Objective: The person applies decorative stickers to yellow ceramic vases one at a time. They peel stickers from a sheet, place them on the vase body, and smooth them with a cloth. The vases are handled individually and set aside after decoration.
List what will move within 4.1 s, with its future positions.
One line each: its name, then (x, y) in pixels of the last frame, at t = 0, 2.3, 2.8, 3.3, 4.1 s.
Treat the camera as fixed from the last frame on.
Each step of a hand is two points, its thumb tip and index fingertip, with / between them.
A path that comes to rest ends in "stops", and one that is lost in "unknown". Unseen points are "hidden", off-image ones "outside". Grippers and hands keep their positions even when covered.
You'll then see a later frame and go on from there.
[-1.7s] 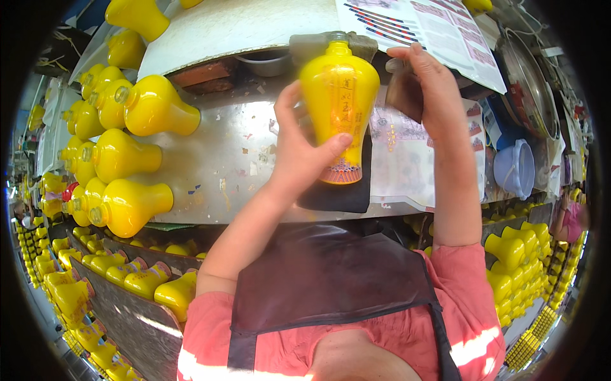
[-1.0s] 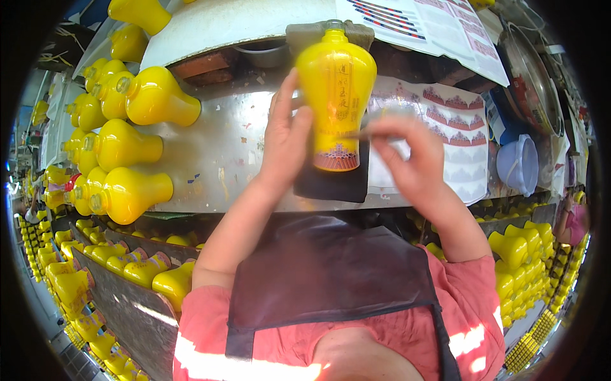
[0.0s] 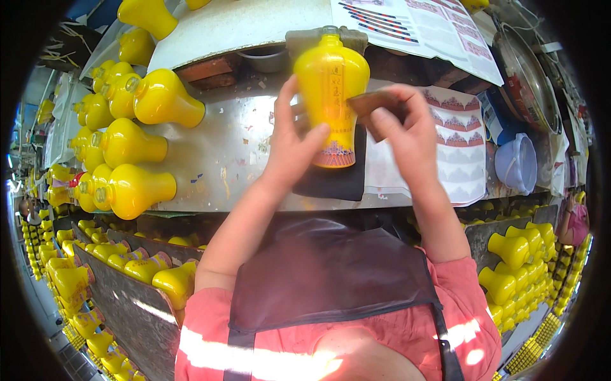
brown flat scraper: (374, 110) (355, 125) (362, 131) (367, 130) (382, 104)
left hand: (325, 128)/(294, 77) (327, 64)/(318, 51) (322, 60)/(321, 50) (324, 57)/(323, 53) (341, 90)/(335, 52)
right hand: (370, 112)/(371, 94) (346, 85)/(344, 57) (340, 92)/(333, 59) (342, 95)/(338, 53) (367, 53)/(352, 53)

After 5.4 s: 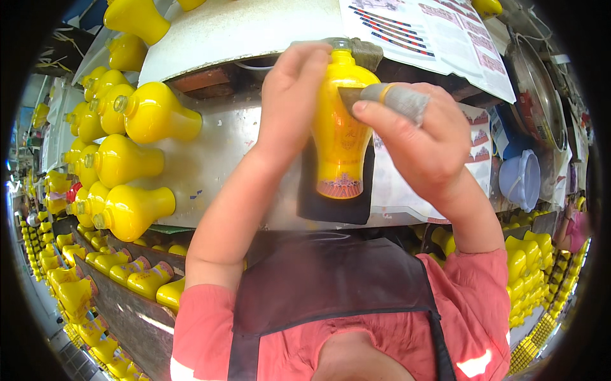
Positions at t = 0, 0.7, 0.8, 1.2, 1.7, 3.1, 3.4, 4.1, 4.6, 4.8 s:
brown flat scraper: (355, 99) (356, 160) (350, 180) (377, 111) (381, 112) (384, 65) (345, 154) (352, 177) (378, 75) (366, 59)
left hand: (329, 61)/(330, 52) (322, 76)/(322, 61) (320, 77)/(322, 62) (328, 83)/(319, 62) (328, 73)/(323, 58) (351, 74)/(337, 57) (342, 65)/(333, 55) (327, 78)/(321, 61) (331, 91)/(315, 62) (354, 121)/(316, 65)
right hand: (367, 134)/(355, 122) (370, 173)/(369, 173) (364, 177)/(369, 172) (379, 114)/(391, 93) (382, 109)/(395, 88) (387, 59)/(389, 43) (360, 167)/(349, 163) (365, 176)/(371, 170) (381, 68)/(386, 48) (368, 51)/(364, 36)

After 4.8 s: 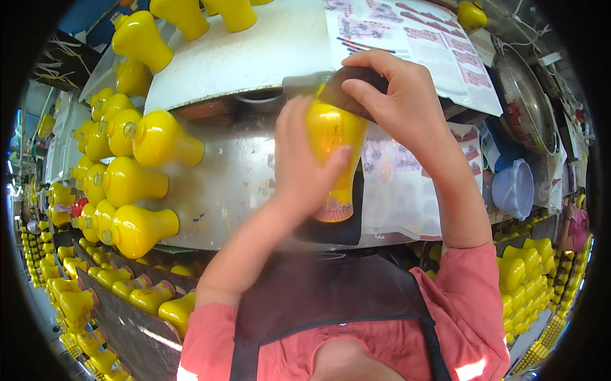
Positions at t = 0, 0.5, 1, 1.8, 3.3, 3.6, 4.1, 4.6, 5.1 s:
yellow ceramic vase: (335, 149) (326, 147) (322, 143) (323, 143) (329, 143) (331, 146) stops
brown flat scraper: (350, 91) (375, 126) (382, 144) (390, 170) (410, 258) (433, 250) (408, 240) (371, 223) (377, 176)
purple flower sticker: hidden hidden hidden hidden (402, 220) (406, 213) (336, 146) (334, 152) (337, 154)
left hand: (343, 149)/(307, 99) (334, 164)/(286, 109) (271, 124)/(305, 110) (299, 130)/(303, 113) (316, 135)/(297, 103) (330, 145)/(299, 104) (299, 123)/(295, 98) (329, 156)/(290, 110) (338, 176)/(295, 121)
right hand: (351, 84)/(348, 70) (374, 133)/(380, 118) (339, 203)/(339, 202) (395, 168)/(392, 156) (406, 240)/(404, 232) (418, 210)/(416, 216) (338, 194)/(345, 172) (343, 190)/(353, 156) (338, 133)/(353, 96)

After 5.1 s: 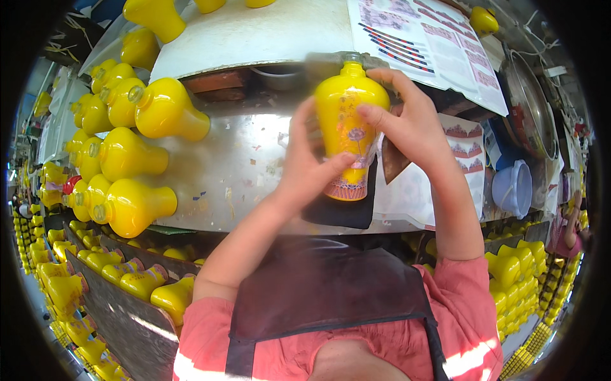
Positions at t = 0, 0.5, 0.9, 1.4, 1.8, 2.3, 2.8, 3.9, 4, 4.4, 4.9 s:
brown flat scraper: (394, 159) (407, 161) (390, 195) (395, 192) (378, 196) (378, 194) (381, 188) (420, 140) (405, 116) (351, 94) (375, 166)
left hand: (354, 157)/(311, 99) (335, 148)/(307, 98) (332, 151)/(303, 96) (325, 147)/(303, 91) (344, 141)/(346, 91) (349, 147)/(347, 92) (351, 147)/(340, 89) (356, 149)/(334, 82) (358, 149)/(331, 80) (361, 149)/(330, 77) (340, 129)/(341, 85)
right hand: (360, 112)/(373, 79) (377, 102)/(383, 81) (364, 152)/(381, 102) (370, 152)/(381, 99) (360, 151)/(383, 99) (359, 154)/(384, 99) (366, 145)/(389, 96) (411, 98)/(403, 91) (411, 91)/(401, 86) (370, 82)/(356, 63) (381, 177)/(373, 169)

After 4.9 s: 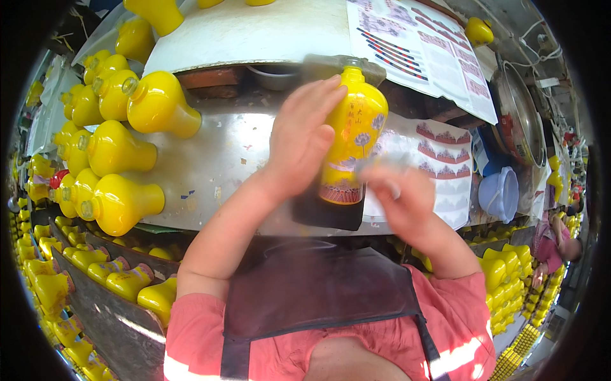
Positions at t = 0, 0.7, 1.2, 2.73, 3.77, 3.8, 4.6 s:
yellow ceramic vase: (350, 133) (337, 130) (337, 131) (342, 132) (337, 129) stops
brown flat scraper: (368, 170) (372, 189) (378, 186) (378, 83) (379, 156) (383, 157) (366, 184)
purple flower sticker: (361, 139) (338, 134) (340, 132) (347, 137) (331, 133) stops
left hand: (335, 132)/(338, 88) (328, 150)/(300, 92) (322, 156)/(302, 92) (350, 120)/(323, 77) (324, 105)/(303, 70) (327, 113)/(306, 72) (350, 149)/(324, 80)
right hand: (373, 180)/(365, 172) (356, 152)/(364, 110) (360, 150)/(364, 114) (377, 93)/(380, 68) (384, 157)/(385, 141) (383, 153)/(383, 135) (362, 138)/(369, 110)

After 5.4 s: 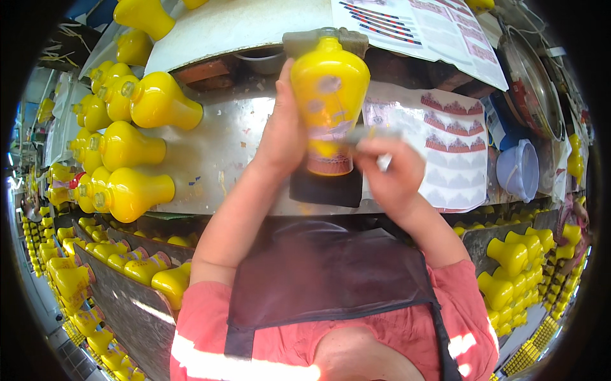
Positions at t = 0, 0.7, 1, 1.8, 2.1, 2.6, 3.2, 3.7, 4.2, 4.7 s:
brown flat scraper: (349, 146) (370, 62) (357, 45) (340, 46) (349, 43) (320, 133) (334, 122) (345, 113) (331, 71) (340, 49)
purple flower sticker: (323, 107) (341, 110) (344, 111) (345, 111) (344, 110) (346, 108) (345, 109) (341, 108) (337, 111) (344, 112)
left hand: (276, 76)/(300, 56) (340, 97)/(303, 50) (348, 86)/(319, 51) (332, 78)/(320, 52) (322, 67)/(314, 46) (333, 54)/(328, 47) (346, 52)/(331, 49) (314, 49)/(321, 50) (305, 64)/(310, 50) (342, 87)/(310, 45)
right hand: (353, 153)/(361, 146) (364, 65)/(380, 43) (359, 43)/(359, 22) (345, 39)/(349, 27) (351, 39)/(351, 24) (355, 129)/(336, 124) (314, 187)/(312, 182) (362, 131)/(351, 118) (343, 64)/(340, 44) (347, 41)/(341, 25)

